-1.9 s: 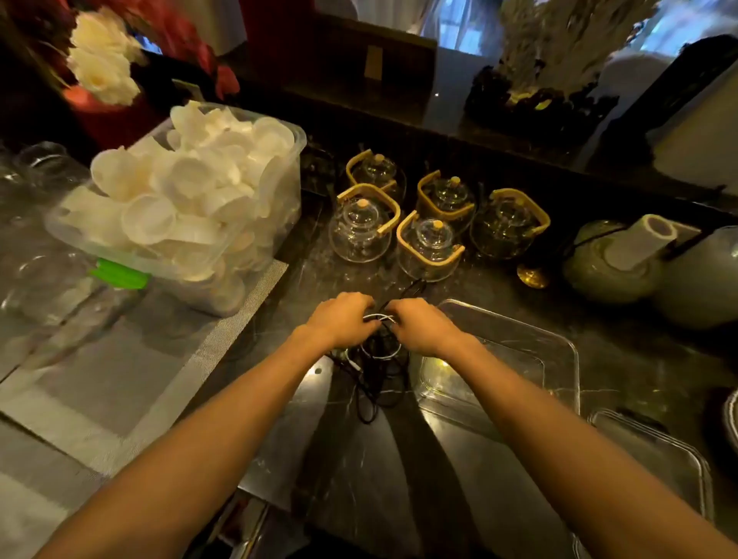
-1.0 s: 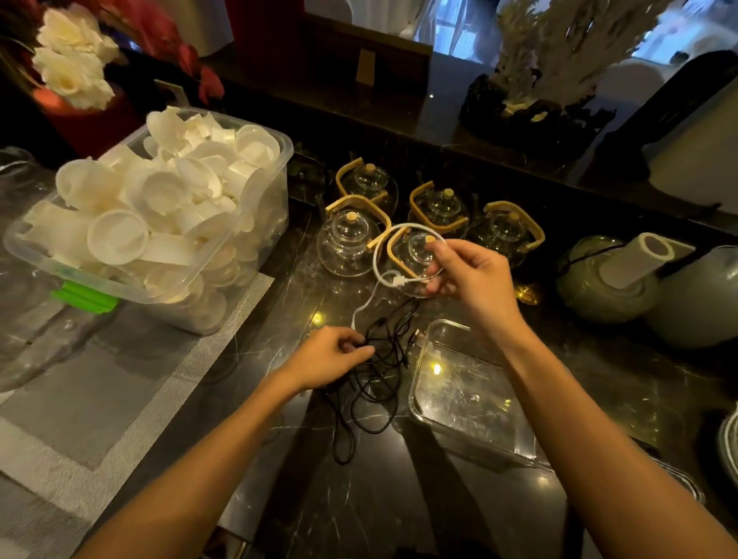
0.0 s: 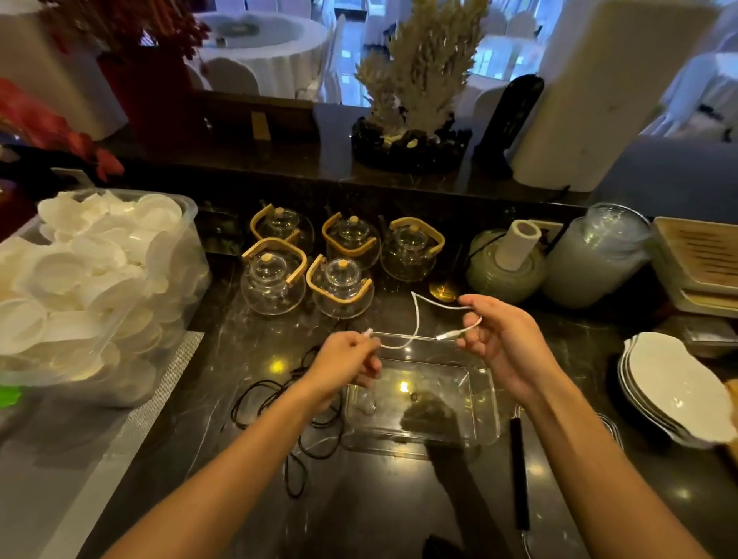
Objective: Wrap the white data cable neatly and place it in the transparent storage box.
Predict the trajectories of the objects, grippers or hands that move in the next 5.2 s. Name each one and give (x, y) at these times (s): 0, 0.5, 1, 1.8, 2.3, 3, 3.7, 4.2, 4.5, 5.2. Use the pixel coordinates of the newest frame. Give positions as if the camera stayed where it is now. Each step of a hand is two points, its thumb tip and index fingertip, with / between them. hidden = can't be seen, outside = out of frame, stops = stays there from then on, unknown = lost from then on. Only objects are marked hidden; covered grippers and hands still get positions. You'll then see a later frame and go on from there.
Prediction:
white data cable: (417, 317) (414, 329) (414, 335) (394, 328) (397, 336) (379, 337) (385, 357) (386, 363) (387, 370) (411, 362)
left hand: (378, 342)/(380, 354) (417, 326)/(416, 326) (411, 306)/(431, 317) (383, 265)/(417, 254) (390, 329)/(416, 357) (386, 295)/(418, 300) (390, 324)/(415, 339) (393, 320)/(410, 340) (394, 322)/(417, 345) (418, 329)/(415, 359)
right hand: (471, 300)/(454, 296) (449, 311)/(431, 314) (420, 337)/(412, 355) (393, 366)/(417, 406) (400, 316)/(407, 341) (406, 374)/(431, 404) (398, 359)/(389, 380) (394, 386)/(383, 406) (393, 399)/(391, 425) (417, 377)/(406, 378)

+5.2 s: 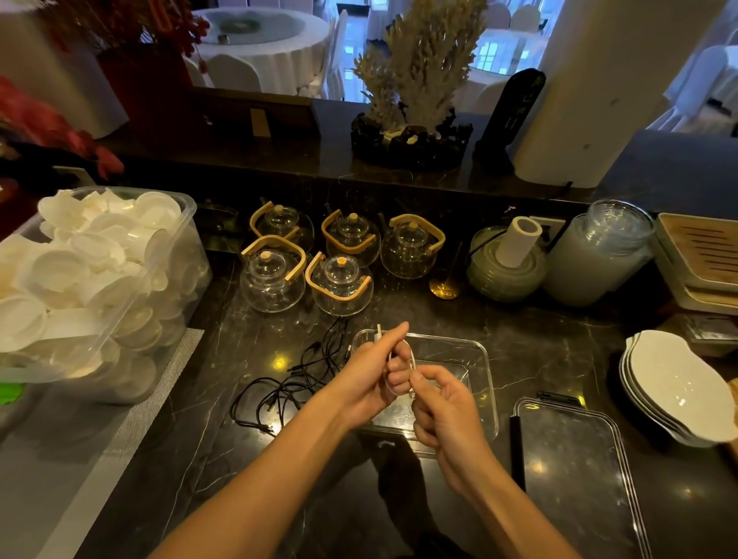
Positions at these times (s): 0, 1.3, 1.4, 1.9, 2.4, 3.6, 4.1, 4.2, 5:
white data cable: (407, 360) (393, 351) (395, 354) (403, 352) (407, 352) (407, 358) (413, 369) (417, 368) (404, 368)
left hand: (414, 327)/(411, 356) (379, 322)/(390, 334) (380, 323)/(393, 335) (390, 320)/(384, 347) (394, 316)/(393, 340) (399, 342)/(411, 371) (407, 336)/(401, 371) (413, 339)/(407, 373) (402, 345)/(399, 368)
right hand: (413, 375)/(403, 375) (393, 395)/(397, 424) (403, 390)/(403, 413) (404, 370)/(403, 377) (430, 363)/(418, 360) (424, 351)/(420, 338) (430, 364)/(424, 362) (425, 372)/(415, 369) (409, 372)/(405, 362)

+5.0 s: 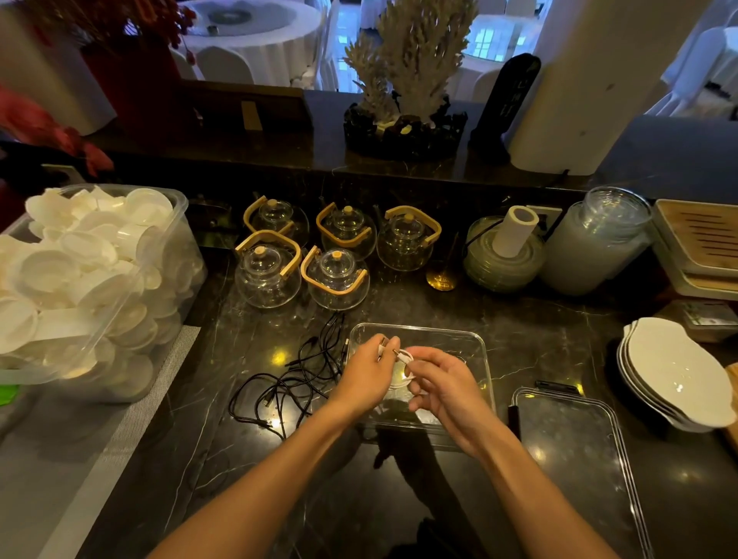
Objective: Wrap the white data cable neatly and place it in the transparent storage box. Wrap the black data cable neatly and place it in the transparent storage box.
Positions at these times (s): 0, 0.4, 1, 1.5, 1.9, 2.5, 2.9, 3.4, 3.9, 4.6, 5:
white data cable: (400, 361) (406, 363) (400, 378) (402, 368) (403, 377) (399, 372) (397, 371) (395, 371) (393, 361) (391, 356) (375, 361)
left hand: (398, 338)/(396, 362) (407, 354)/(407, 375) (407, 380)/(404, 374) (399, 357)/(400, 361) (400, 375)/(406, 379) (406, 385)/(414, 378) (408, 373)/(400, 369) (390, 346)/(396, 364) (384, 355)/(385, 362) (372, 345)/(381, 342) (303, 337)/(304, 332)
right hand: (405, 365)/(401, 355) (411, 362)/(407, 361) (411, 377)/(410, 372) (417, 361)/(414, 355) (417, 368)/(415, 363) (413, 373)/(411, 369) (411, 376)/(409, 370) (403, 372)/(404, 370) (399, 363)/(400, 366) (401, 363)/(399, 363) (396, 349)/(396, 352)

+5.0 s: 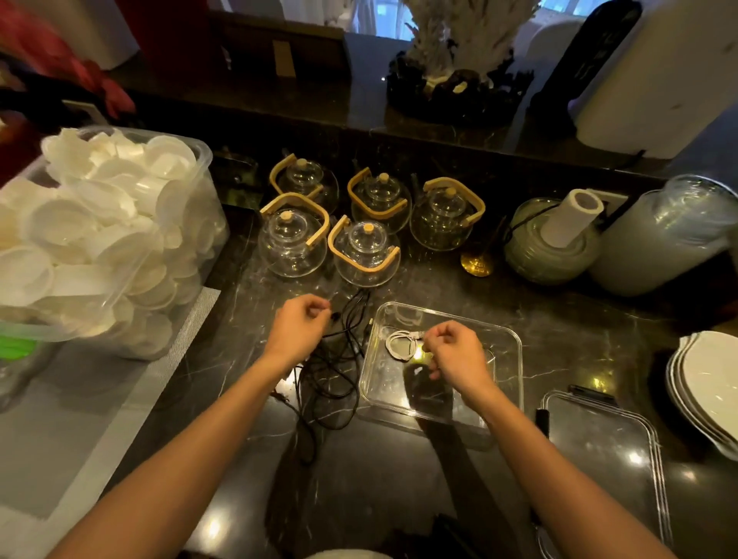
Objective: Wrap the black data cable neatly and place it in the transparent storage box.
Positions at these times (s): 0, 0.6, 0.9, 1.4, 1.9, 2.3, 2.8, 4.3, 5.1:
black data cable: (329, 369) (329, 369) (318, 391) (307, 367) (320, 336) (341, 360) (427, 437) (453, 378) (408, 374)
second black cable: (311, 406) (311, 406) (311, 406) (310, 407) (281, 485) stops
left hand: (326, 315)/(328, 310) (307, 388)/(298, 364) (302, 379)/(297, 379) (279, 347)/(277, 349) (293, 330)/(309, 325) (297, 288)/(317, 280) (405, 322)/(430, 377) (414, 305)/(438, 332) (347, 235)/(388, 243)
right hand: (424, 338)/(424, 341) (329, 409)/(326, 392) (333, 431)/(335, 412) (346, 348)/(343, 361) (373, 257)/(363, 276) (384, 288)/(386, 310) (427, 371)/(418, 385) (465, 331)/(476, 294) (429, 377)/(419, 417)

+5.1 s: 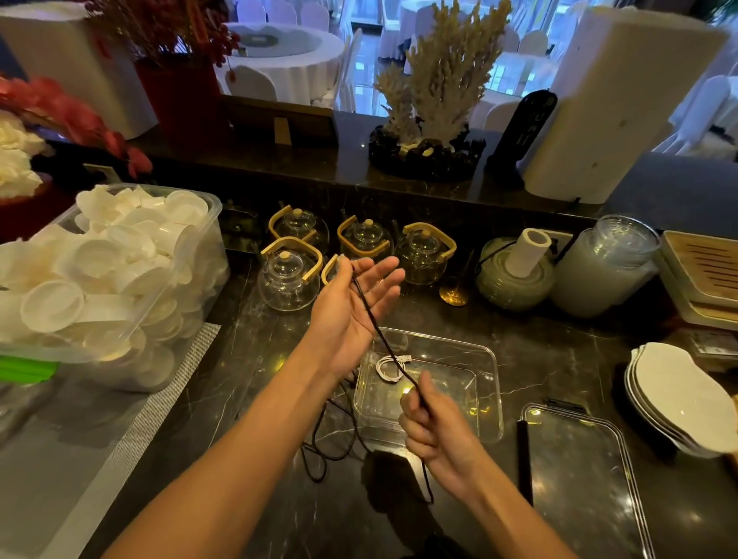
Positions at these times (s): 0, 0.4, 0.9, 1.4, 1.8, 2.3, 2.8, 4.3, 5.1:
black data cable: (398, 363) (406, 375) (392, 386) (409, 402) (467, 390) (473, 382) (405, 368) (403, 364) (401, 346)
left hand: (345, 258)/(377, 262) (396, 298)/(413, 304) (397, 302)/(435, 316) (430, 308)/(473, 365) (399, 316)/(408, 344) (420, 331)/(443, 377) (398, 300)/(436, 336) (402, 281)/(433, 291) (398, 302)/(420, 326)
right hand: (416, 374)/(409, 410) (398, 374)/(382, 397) (386, 392)/(374, 418) (423, 372)/(420, 381) (427, 340)/(438, 351) (420, 339)/(428, 350) (406, 371)/(407, 411) (414, 378)/(435, 417) (408, 356)/(402, 379)

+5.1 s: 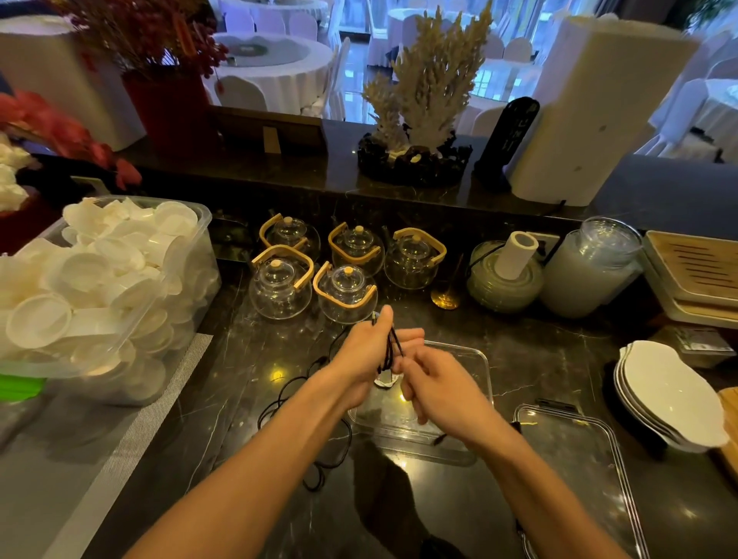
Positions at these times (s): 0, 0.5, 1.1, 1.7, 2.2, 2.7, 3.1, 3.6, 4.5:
black data cable: (392, 352) (401, 360) (414, 359) (417, 359) (415, 380) (406, 384) (404, 384) (407, 379) (411, 376)
left hand: (389, 308)/(410, 331) (394, 308)/(415, 315) (404, 319)/(408, 336) (420, 355)/(432, 379) (408, 336)/(400, 354) (405, 345)/(392, 361) (408, 353)/(391, 368) (407, 349)/(390, 363) (413, 342)/(419, 369)
right hand: (399, 362)/(393, 385) (410, 395)/(428, 423) (470, 348)/(457, 333) (436, 337)/(419, 341) (416, 379)/(410, 385) (416, 389)/(396, 368) (408, 381)/(407, 356) (434, 360)/(436, 338) (431, 349)/(407, 353)

